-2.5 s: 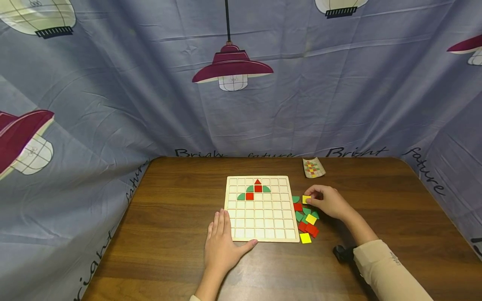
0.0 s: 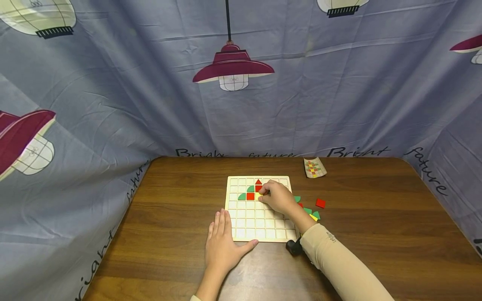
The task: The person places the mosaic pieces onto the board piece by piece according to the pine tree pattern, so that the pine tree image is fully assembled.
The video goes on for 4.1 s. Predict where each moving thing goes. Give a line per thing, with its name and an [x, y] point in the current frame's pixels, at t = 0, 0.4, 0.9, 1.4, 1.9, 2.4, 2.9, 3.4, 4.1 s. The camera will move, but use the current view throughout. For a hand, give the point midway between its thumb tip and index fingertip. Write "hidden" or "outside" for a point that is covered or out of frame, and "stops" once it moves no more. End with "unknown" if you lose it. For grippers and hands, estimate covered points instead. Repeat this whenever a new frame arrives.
red square tile: [321, 203] [321, 203] [321, 203] [321, 203] [321, 203] [321, 202] [320, 200] [289, 194] [269, 195]
right hand: [263, 199] [263, 199] [264, 200] [276, 198] [312, 198] [324, 202] [323, 202] [294, 196] [272, 197]

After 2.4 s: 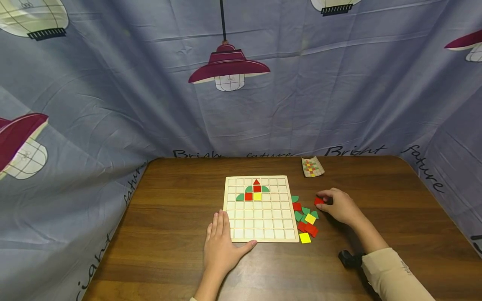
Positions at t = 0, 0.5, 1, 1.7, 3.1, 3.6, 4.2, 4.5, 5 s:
red square tile: [319, 201] [318, 200] [287, 194] [267, 196] stops
right hand: [322, 201] [321, 201] [292, 196] [270, 197] [274, 196] [304, 192] [302, 197] stops

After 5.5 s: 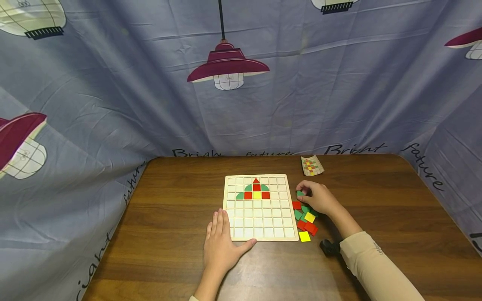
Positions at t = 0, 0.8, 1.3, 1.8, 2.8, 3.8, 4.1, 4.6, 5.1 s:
green quarter-circle tile: [300, 194] [279, 192] [273, 193] stops
right hand: [303, 195] [282, 195] [275, 195] [274, 196] [276, 198] [309, 192] [308, 204] stops

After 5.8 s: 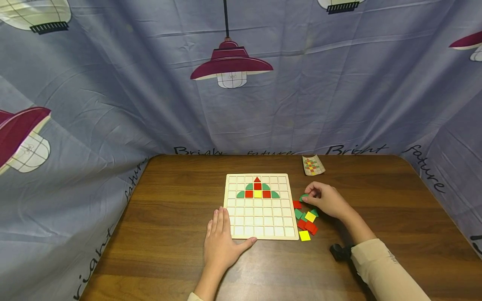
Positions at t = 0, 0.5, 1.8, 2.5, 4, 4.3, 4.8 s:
green quarter-circle tile: [304, 197] [266, 201] [249, 202] stops
red square tile: [297, 205] [297, 205] [297, 205] [297, 205] [297, 199] [290, 196] [262, 200]
right hand: [309, 198] [271, 200] [253, 204] [259, 204] [305, 200] [297, 195] [268, 200]

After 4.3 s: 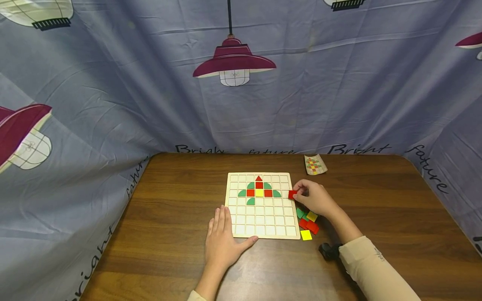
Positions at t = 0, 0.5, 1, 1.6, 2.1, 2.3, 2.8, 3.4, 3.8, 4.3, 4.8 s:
red square tile: [292, 195] [264, 199] [260, 201] stops
green quarter-circle tile: [316, 212] [316, 212] [316, 212] [316, 212] [316, 212] [316, 212] [316, 212] [316, 212] [318, 208] [312, 199] [273, 202]
right hand: [299, 195] [270, 199] [265, 202] [263, 204] [267, 204] [276, 199] [315, 202] [320, 214] [322, 212] [316, 204] [278, 205]

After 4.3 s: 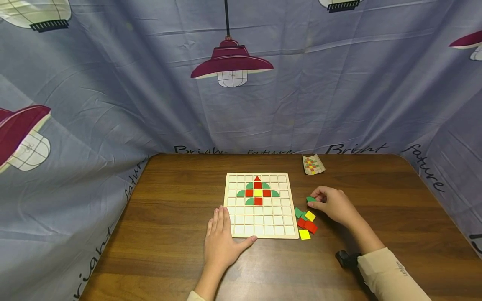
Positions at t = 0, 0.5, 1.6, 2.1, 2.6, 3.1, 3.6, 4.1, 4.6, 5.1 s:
green quarter-circle tile: [310, 199] [272, 202] [266, 201] [267, 202] [267, 202] [267, 202] [267, 202] [267, 202] [267, 202] hidden
green quarter-circle tile: [298, 212] [298, 212] [298, 212] [298, 212] [298, 212] [299, 209] [299, 207] [300, 206] [271, 205] [244, 209]
right hand: [314, 203] [276, 205] [270, 205] [277, 200] [301, 206] [302, 210] [302, 209] [304, 207] [278, 203] [249, 210]

